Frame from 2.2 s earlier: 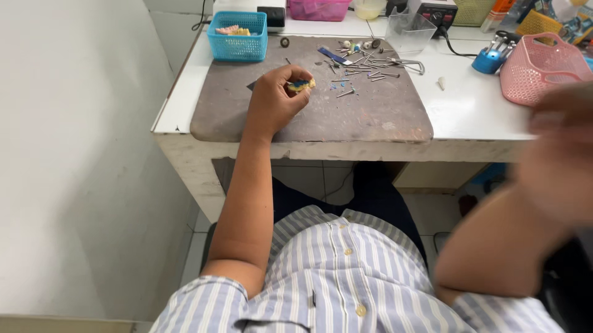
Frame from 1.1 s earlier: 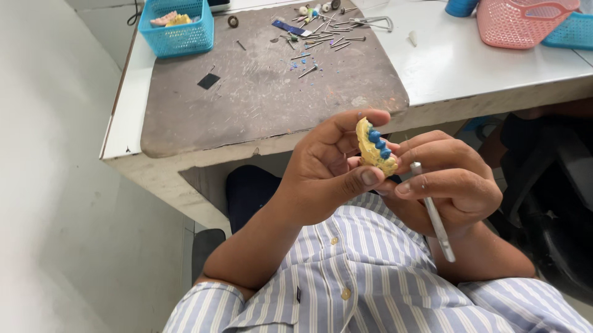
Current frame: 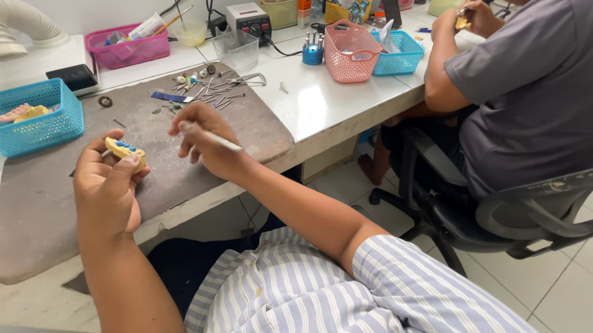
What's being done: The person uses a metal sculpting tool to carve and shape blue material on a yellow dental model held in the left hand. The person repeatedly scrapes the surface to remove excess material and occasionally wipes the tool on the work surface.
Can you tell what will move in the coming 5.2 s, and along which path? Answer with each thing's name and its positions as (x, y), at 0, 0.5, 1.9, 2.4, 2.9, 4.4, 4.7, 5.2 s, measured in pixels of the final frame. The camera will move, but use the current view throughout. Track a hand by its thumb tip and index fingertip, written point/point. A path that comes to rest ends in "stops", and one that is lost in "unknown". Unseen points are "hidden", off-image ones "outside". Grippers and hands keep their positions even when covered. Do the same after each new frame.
yellow dental model with blue wax teeth: (126, 153) (132, 144) (157, 141) (160, 148) hidden hidden hidden (162, 144)
left hand: (133, 158)/(119, 134) (145, 152)/(119, 128) (164, 148)/(141, 132) (165, 148)/(159, 147) (167, 149)/(166, 153) (168, 146)/(166, 164) (168, 145)/(166, 163) (168, 149)/(152, 140)
right hand: (180, 126)/(176, 121) (185, 137)/(178, 127) (181, 141)/(190, 142) (180, 145)/(183, 150) (179, 145)/(178, 152) (182, 147)/(179, 148) (181, 147)/(179, 148) (182, 142)/(190, 147)

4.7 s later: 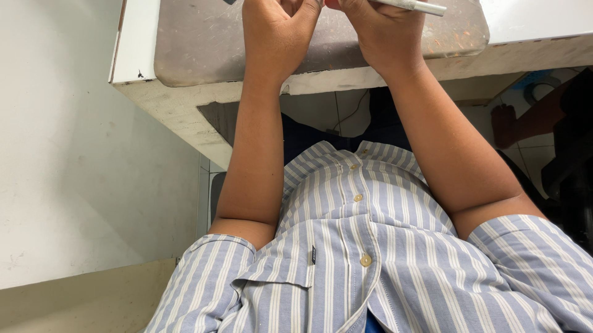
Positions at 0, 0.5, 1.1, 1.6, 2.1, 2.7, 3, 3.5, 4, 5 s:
metal sculpting knife: (397, 3) (385, 4) outside outside outside outside outside outside outside outside
left hand: outside/(308, 15) outside outside outside outside outside outside outside outside outside

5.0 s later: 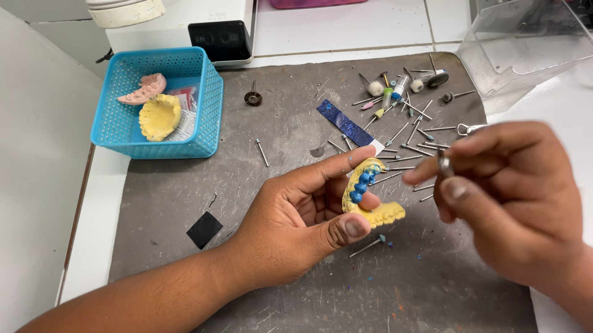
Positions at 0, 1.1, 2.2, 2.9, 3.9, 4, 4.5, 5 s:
yellow dental model with blue wax teeth: (368, 194) (373, 209) (371, 210) (372, 215) stops
metal sculpting knife: (446, 165) (393, 199) (390, 200) (386, 220) (384, 227) (386, 223) (384, 228) (375, 230)
left hand: (366, 225)/(373, 152) (367, 242)/(376, 171) (361, 236)/(376, 172) (361, 243)/(379, 177) (362, 242)/(384, 179) (360, 240)/(382, 177) (361, 241)/(384, 178) (362, 235)/(386, 182)
right hand: (452, 183)/(457, 155) (412, 220)/(397, 188) (409, 218)/(395, 191) (407, 227)/(389, 200) (400, 231)/(386, 208) (402, 227)/(387, 202) (400, 232)/(385, 208) (397, 239)/(383, 217)

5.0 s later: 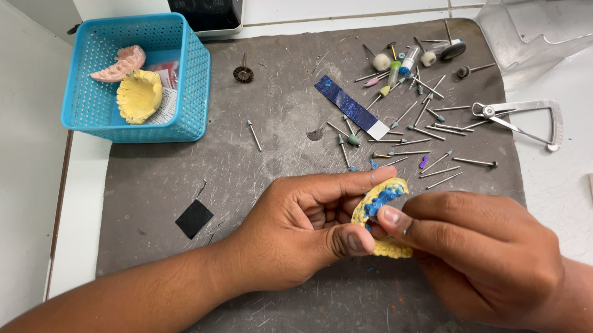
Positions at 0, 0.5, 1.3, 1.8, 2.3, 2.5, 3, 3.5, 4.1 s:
yellow dental model with blue wax teeth: (381, 214) (374, 199) (376, 204) stops
metal sculpting knife: (380, 227) (392, 195) (389, 213) (387, 212) (387, 216) (387, 216) hidden hidden hidden
left hand: (366, 238)/(393, 172) (367, 224)/(378, 159) (371, 230)/(382, 169) (369, 230)/(381, 169) (368, 230)/(382, 169) (367, 231)/(382, 168) (366, 233)/(385, 172) (364, 231)/(388, 175) (366, 223)/(387, 167)
right hand: (404, 236)/(389, 214) (421, 206)/(403, 184) (412, 218)/(390, 191) (409, 217)/(388, 189) (406, 221)/(387, 195) (405, 221)/(388, 198) (404, 224)/(388, 202) stops

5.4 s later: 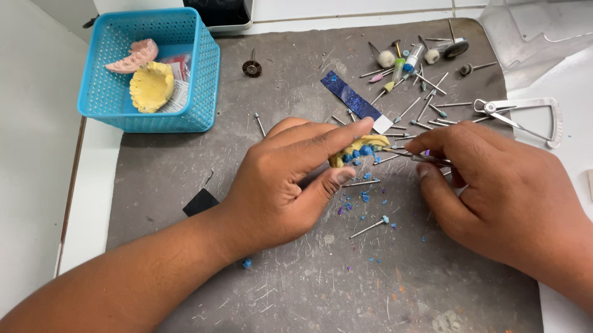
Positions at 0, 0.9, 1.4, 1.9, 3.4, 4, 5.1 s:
yellow dental model with blue wax teeth: (359, 151) (334, 145) (301, 158) (294, 163) hidden hidden hidden
metal sculpting knife: (428, 159) (426, 118) stops
bunch of blue wax shavings: (363, 197) (363, 197) (363, 197) (363, 197) (363, 197) (363, 197) (367, 185)
left hand: (351, 177)/(371, 123) (334, 164)/(337, 115) (289, 162)/(298, 135) (282, 165)/(289, 137) (329, 184)/(355, 155) (324, 162)/(347, 135) (336, 131)/(336, 120)
right hand: (427, 169)/(421, 149) outside outside (484, 317)/(484, 285) (417, 143)/(419, 131) (387, 189)/(358, 181) (402, 179)/(377, 164)

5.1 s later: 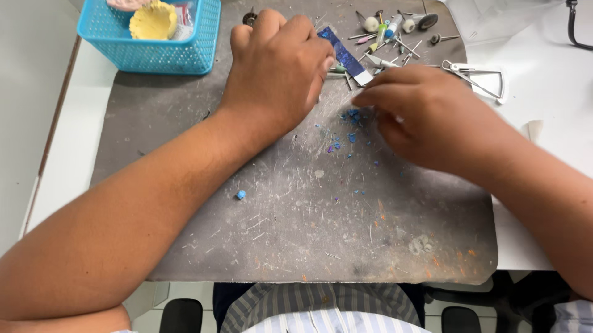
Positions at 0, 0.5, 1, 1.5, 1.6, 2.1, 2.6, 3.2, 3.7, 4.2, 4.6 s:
small blue wax lump: (240, 195) (240, 195) (240, 195) (240, 195) (259, 196) (355, 198) hidden hidden hidden hidden hidden
bunch of blue wax shavings: (350, 125) (345, 156) (337, 171) hidden hidden hidden (334, 242) (326, 269) (322, 275) stops
left hand: (327, 69)/(328, 58) (305, 63)/(308, 52) unknown
right hand: (382, 113)/(361, 98) (355, 150)/(325, 149) (354, 163)/(315, 161) (295, 233)/(242, 224) (259, 257)/(191, 255) (390, 219)/(356, 211) (365, 248)/(327, 227) (359, 272)/(318, 254) (389, 183)/(359, 160) (359, 188)/(323, 165) (400, 235)/(353, 210)

